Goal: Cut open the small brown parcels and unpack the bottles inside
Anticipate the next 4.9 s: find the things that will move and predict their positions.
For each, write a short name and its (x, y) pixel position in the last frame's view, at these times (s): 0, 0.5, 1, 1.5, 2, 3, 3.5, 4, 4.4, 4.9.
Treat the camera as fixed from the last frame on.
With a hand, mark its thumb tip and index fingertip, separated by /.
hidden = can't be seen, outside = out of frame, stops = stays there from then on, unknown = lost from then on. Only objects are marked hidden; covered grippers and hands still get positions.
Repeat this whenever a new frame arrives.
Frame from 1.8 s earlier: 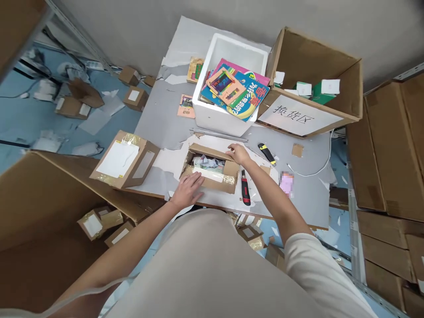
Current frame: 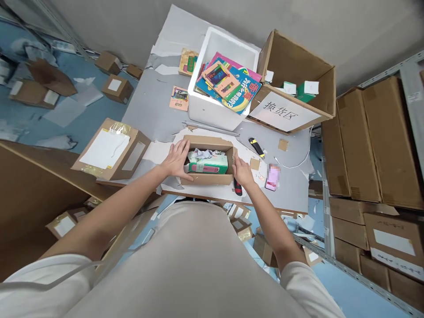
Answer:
small brown cardboard parcel: (208, 162) (208, 161) (206, 161) (208, 161) (206, 152) (203, 143) stops
green and white product box: (208, 165) (202, 166) (199, 155) (196, 155) (224, 148) (205, 193) (206, 191) (210, 187) (213, 187) (213, 189)
left hand: (194, 180)/(190, 141) (194, 179)/(189, 142) (194, 178)/(190, 142) (195, 177)/(190, 142) (195, 166)/(193, 131) (206, 199)/(207, 170) (209, 197)/(209, 174) (210, 193)/(213, 171) (209, 193)/(213, 170) (214, 198)/(216, 172)
right hand: (235, 165)/(236, 154) (220, 164)/(217, 156) (217, 165)/(215, 149) (201, 166)/(199, 153) (234, 165)/(238, 150) (207, 200)/(207, 180) (209, 197)/(210, 180) (213, 204)/(211, 204) (218, 196)/(213, 182) (222, 190)/(224, 182)

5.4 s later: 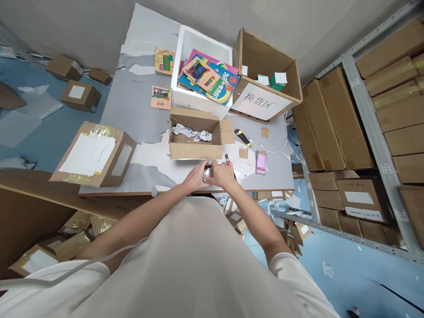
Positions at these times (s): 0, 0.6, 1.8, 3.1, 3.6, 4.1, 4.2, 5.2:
green and white product box: (209, 175) (212, 170) (228, 163) (228, 163) (228, 163) (228, 163) (228, 163) (234, 165)
light green bottle: (208, 173) (223, 145) (220, 143) (219, 144) (223, 147) (222, 150) (223, 151) (262, 154)
left hand: (210, 183)/(210, 161) (217, 177)/(202, 149) (193, 160)/(207, 165) (207, 165)/(202, 154) (196, 164)/(209, 162) (202, 164)/(207, 159) (200, 163)/(209, 163) (224, 176)/(225, 159)
right hand: (207, 178)/(213, 169) (245, 130)/(248, 126) (244, 132)/(242, 115) (241, 131)/(243, 125) (247, 132)/(245, 123) unknown

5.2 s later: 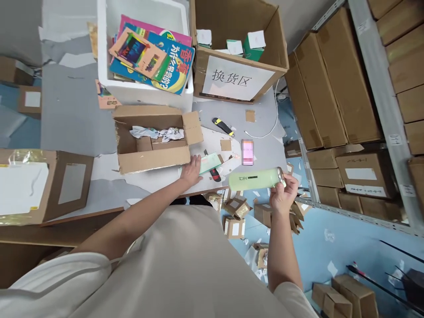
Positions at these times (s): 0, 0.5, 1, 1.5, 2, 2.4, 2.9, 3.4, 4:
green and white product box: (209, 163) (204, 168) (192, 175) (185, 179) (176, 182) (172, 185) (174, 183) (176, 183) (328, 7)
light green bottle: (229, 154) (252, 151) (219, 169) (189, 177) (178, 180) hidden hidden hidden hidden
left hand: (202, 176)/(201, 157) (196, 179)/(194, 164) (194, 181)/(187, 168) (188, 185)/(182, 169) (183, 194)/(173, 171) (182, 193)/(176, 173) (181, 193)/(177, 171) (148, 172)/(147, 152) (142, 167)/(146, 151)

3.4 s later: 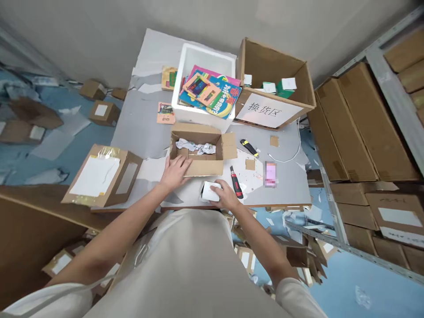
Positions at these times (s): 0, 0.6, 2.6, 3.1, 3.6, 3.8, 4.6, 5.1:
small brown cardboard parcel: (197, 152) (195, 153) hidden (258, 189) (289, 246) (280, 252) (284, 257) hidden
green and white product box: (210, 192) (355, 71) (299, 100) stops
right hand: (211, 201)/(210, 188) (361, 75)/(388, 67) unknown

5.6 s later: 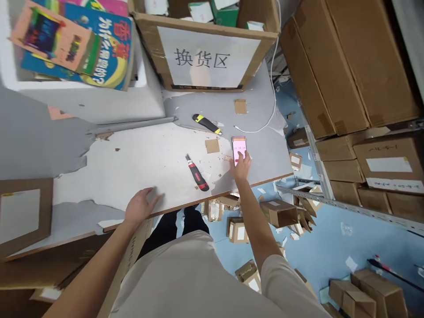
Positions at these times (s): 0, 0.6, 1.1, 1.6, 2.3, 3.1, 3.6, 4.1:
small brown cardboard parcel: (24, 216) (10, 213) (48, 199) (83, 183) (158, 172) (156, 169) (161, 174) (165, 173)
left hand: (158, 195)/(152, 190) outside outside unknown
right hand: (231, 159)/(236, 152) (129, 192)/(121, 183) outside (8, 215)/(37, 190) (155, 205)/(166, 187) (163, 194)/(163, 179) (161, 178)/(167, 182) (176, 194)/(179, 181)

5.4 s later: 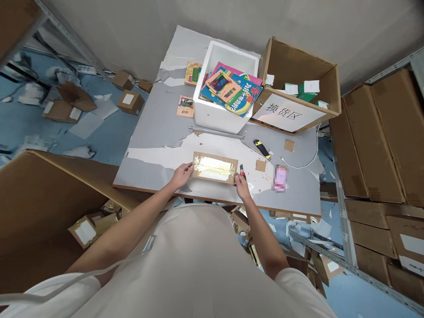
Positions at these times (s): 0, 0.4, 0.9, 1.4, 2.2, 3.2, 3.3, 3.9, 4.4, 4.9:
red and black utility knife: (242, 173) (242, 173) (242, 173) (242, 173) (242, 173) (255, 162) (233, 161) (213, 163) stops
left hand: (191, 168)/(194, 164) (194, 177)/(195, 172) (195, 165)/(195, 171) (190, 171)/(192, 166) (198, 168)/(196, 166) (206, 177)/(209, 169) stops

